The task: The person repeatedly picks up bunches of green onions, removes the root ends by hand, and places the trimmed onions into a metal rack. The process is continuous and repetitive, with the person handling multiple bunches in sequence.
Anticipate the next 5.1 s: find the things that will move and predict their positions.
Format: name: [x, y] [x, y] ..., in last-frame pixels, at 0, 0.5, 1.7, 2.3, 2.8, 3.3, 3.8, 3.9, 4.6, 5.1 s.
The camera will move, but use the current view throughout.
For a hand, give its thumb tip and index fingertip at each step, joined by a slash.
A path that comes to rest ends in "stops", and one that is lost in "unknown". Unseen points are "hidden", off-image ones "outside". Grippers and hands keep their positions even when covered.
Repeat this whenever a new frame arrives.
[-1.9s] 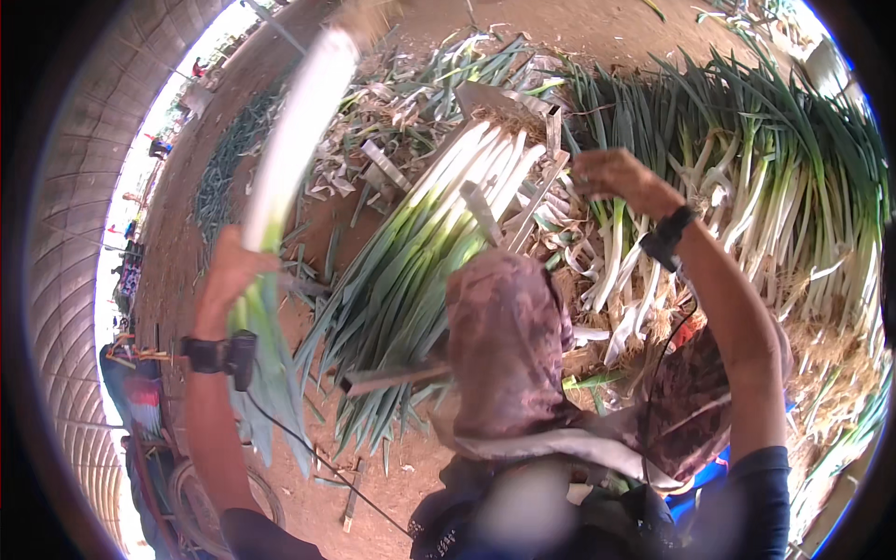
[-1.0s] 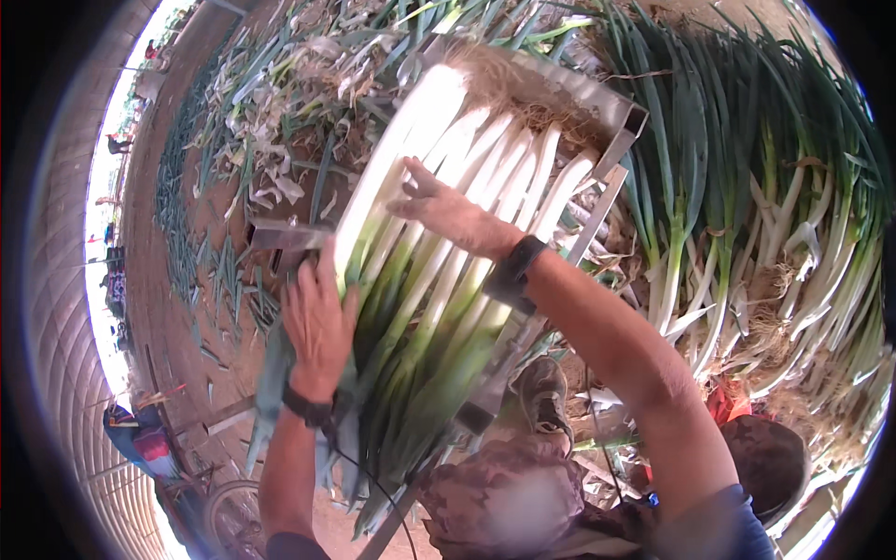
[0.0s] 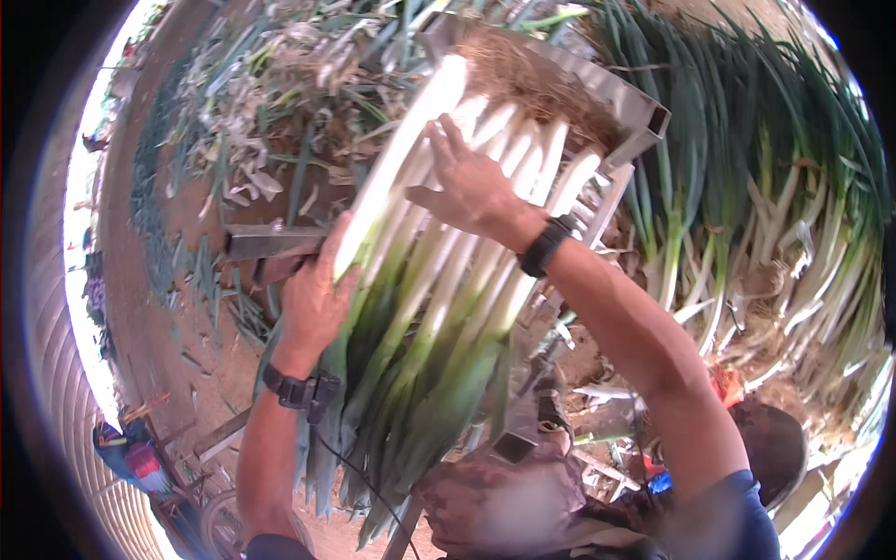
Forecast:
bunch of green onions: [356, 241] [344, 255] stops
bunch of green onions: [672, 245] [672, 245] [661, 259] [701, 273] [735, 508] [774, 537] [843, 372] [851, 352] hidden hidden
left hand: [352, 269]/[339, 213] [343, 253]/[326, 201] [628, 549]/[650, 529] [642, 498]/[672, 470] [718, 495]/[765, 510] [782, 490]/[795, 499] [830, 450]/[851, 435] unknown
right hand: [413, 190]/[433, 126] [710, 280]/[708, 279] [632, 332]/[657, 326] [687, 344]/[683, 341] outside unknown

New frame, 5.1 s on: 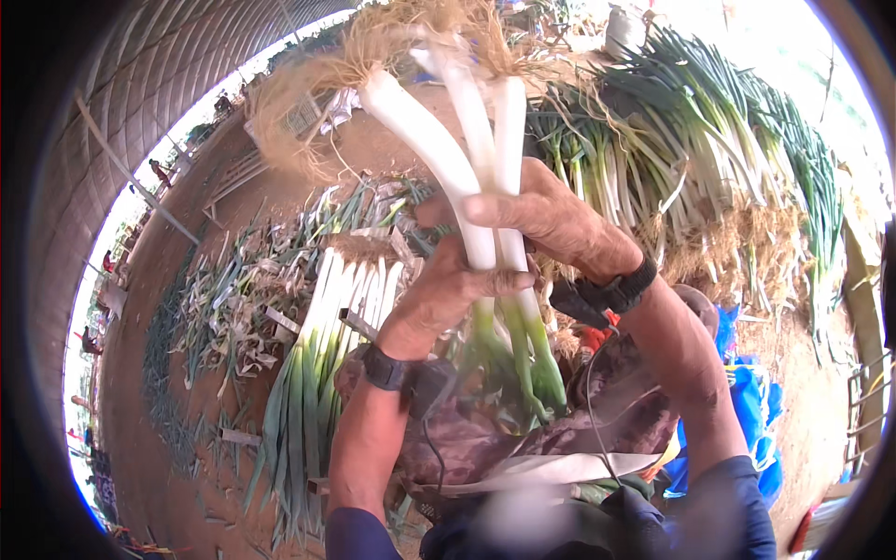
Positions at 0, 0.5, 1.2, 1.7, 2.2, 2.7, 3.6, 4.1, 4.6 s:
bunch of green onions: [497, 259] [523, 263] [539, 252] [472, 122] [142, 403] [316, 361] [315, 340] stops
bunch of green onions: hidden hidden hidden hidden hidden [503, 260] [500, 235] [521, 295] [511, 287]
left hand: [529, 280]/[525, 252] [553, 251]/[544, 237] [571, 266]/[487, 223] [382, 114]/[318, 12] [138, 415]/[122, 357] [313, 375]/[297, 338] [341, 370]/[330, 337] stops
right hand: [480, 209]/[441, 188] [505, 152]/[484, 158] [483, 120]/[492, 111] [534, 250]/[519, 217] [440, 207]/[425, 215] [486, 376]/[486, 374] [514, 271]/[517, 265] [545, 334]/[555, 322] [530, 327]/[535, 319]

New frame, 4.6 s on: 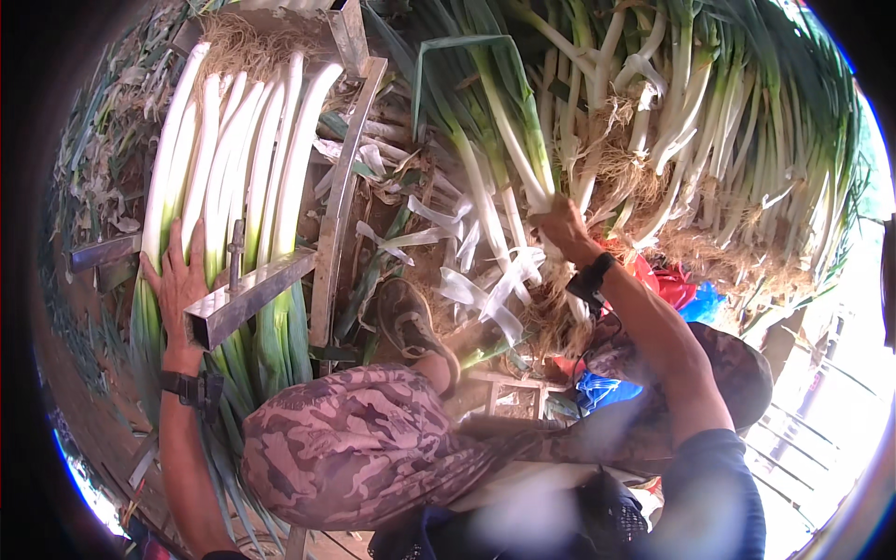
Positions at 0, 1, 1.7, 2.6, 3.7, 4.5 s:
bunch of green onions: [521, 147] [517, 79] [683, 212] [595, 532] [769, 555] [688, 526]
left hand: [226, 268]/[195, 218] [232, 269]/[196, 221] [156, 355]/[109, 291] [576, 508]/[634, 501] outside [662, 517]/[690, 458]
right hand: [528, 218]/[536, 204] [553, 171]/[539, 151] [695, 350]/[668, 280] [636, 536]/[598, 515] unknown

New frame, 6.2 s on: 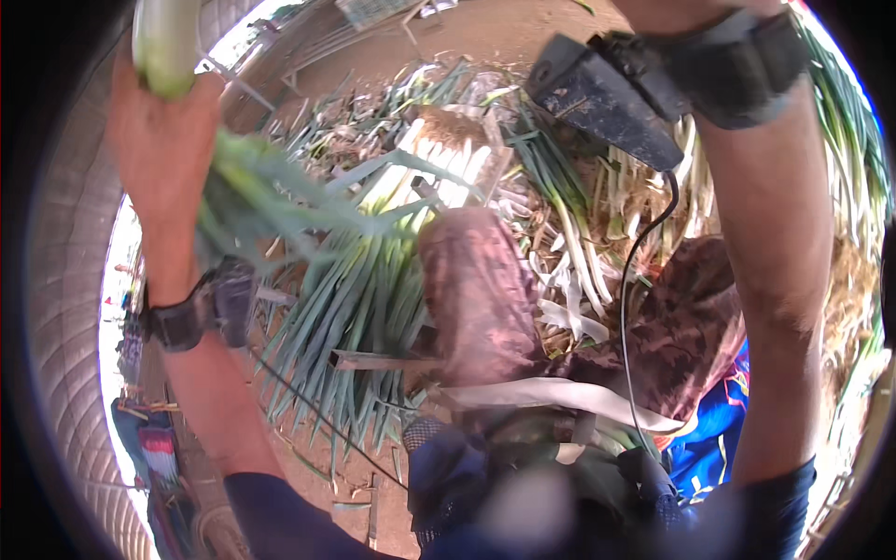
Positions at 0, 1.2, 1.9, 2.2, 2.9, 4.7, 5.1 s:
bunch of green onions: [171, 77] [397, 203] [414, 201] [410, 211] [400, 207] stops
bunch of green onions: [571, 231] [571, 231] [571, 231] [571, 231] [565, 228] [561, 230] [590, 181]
single thin green onion: hidden hidden hidden hidden hidden [527, 218] [595, 281]
left hand: [204, 71]/[165, 55] [404, 220]/[383, 193] [412, 220]/[388, 193] [404, 220]/[388, 189] [374, 233]/[373, 205] [537, 289]/[544, 290] [573, 286]/[571, 289]
right hand: [493, 49]/[461, 26] [433, 202]/[434, 184] [420, 202]/[424, 183] [490, 195]/[486, 184] [571, 276]/[578, 269] [559, 275]/[562, 277] [592, 225]/[600, 228]

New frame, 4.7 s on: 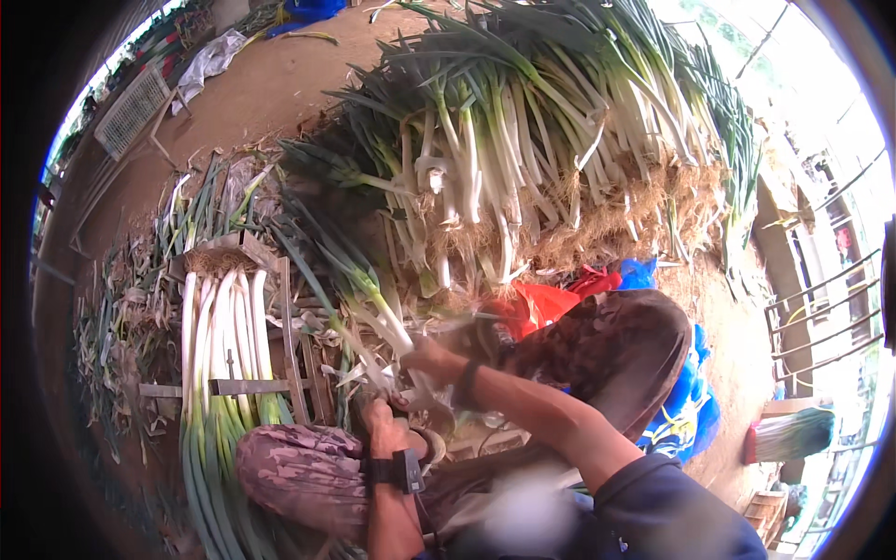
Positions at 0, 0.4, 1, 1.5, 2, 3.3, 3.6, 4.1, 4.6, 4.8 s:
bunch of green onions: [375, 311] [379, 245] [384, 293] [389, 295] [386, 295] [383, 322] [376, 327] [374, 383] [391, 296] [433, 326]
single thin green onion: [336, 322] [433, 343] stops
left hand: [388, 391]/[394, 387] [421, 376]/[419, 373] [444, 373]/[440, 377] [448, 375]/[445, 378] [447, 374]/[447, 380] [427, 369]/[435, 368] [418, 383]/[423, 375] [355, 485]/[353, 447] [429, 362]/[390, 310] [478, 374]/[446, 334]
right hand: [400, 369]/[403, 366] [404, 303]/[414, 300] [506, 179]/[525, 160] [559, 165]/[563, 163] [543, 153]/[551, 159] [450, 398]/[440, 376] [452, 395]/[424, 372] [351, 405]/[325, 405] [326, 310]/[291, 257] [388, 322]/[341, 249]

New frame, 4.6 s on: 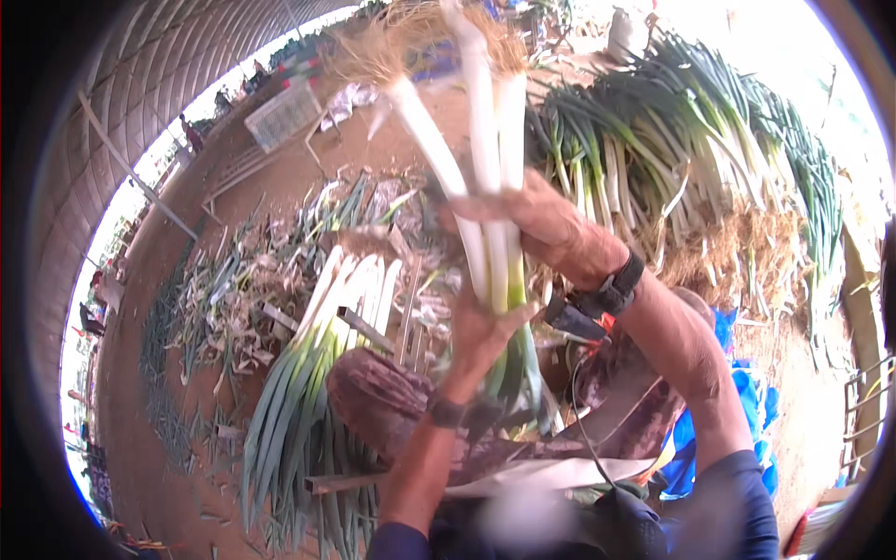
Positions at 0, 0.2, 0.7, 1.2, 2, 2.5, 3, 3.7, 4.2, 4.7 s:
bunch of green onions: [497, 252] [520, 280] [569, 217] [196, 238] [331, 343] [323, 332] stops
bunch of green onions: [571, 177] [571, 177] [571, 177] [571, 177] [571, 177] [571, 178] [503, 208] [467, 277] [472, 273] [472, 282]
left hand: [513, 310]/[495, 275] [547, 333]/[531, 303] [562, 283]/[510, 244] [205, 233]/[155, 175] [337, 382]/[320, 360] [298, 373]/[290, 349] [455, 383]/[447, 349] [451, 377]/[461, 377] [283, 452]/[305, 443] [477, 362]/[486, 363]
right hand: [462, 221]/[449, 199] [491, 225]/[475, 205] [518, 158]/[518, 145] [323, 218]/[296, 158] [514, 298]/[523, 295] [567, 226]/[585, 233] [491, 283]/[503, 280] [475, 348]/[485, 345] [482, 337]/[487, 344] [484, 347]/[496, 348]

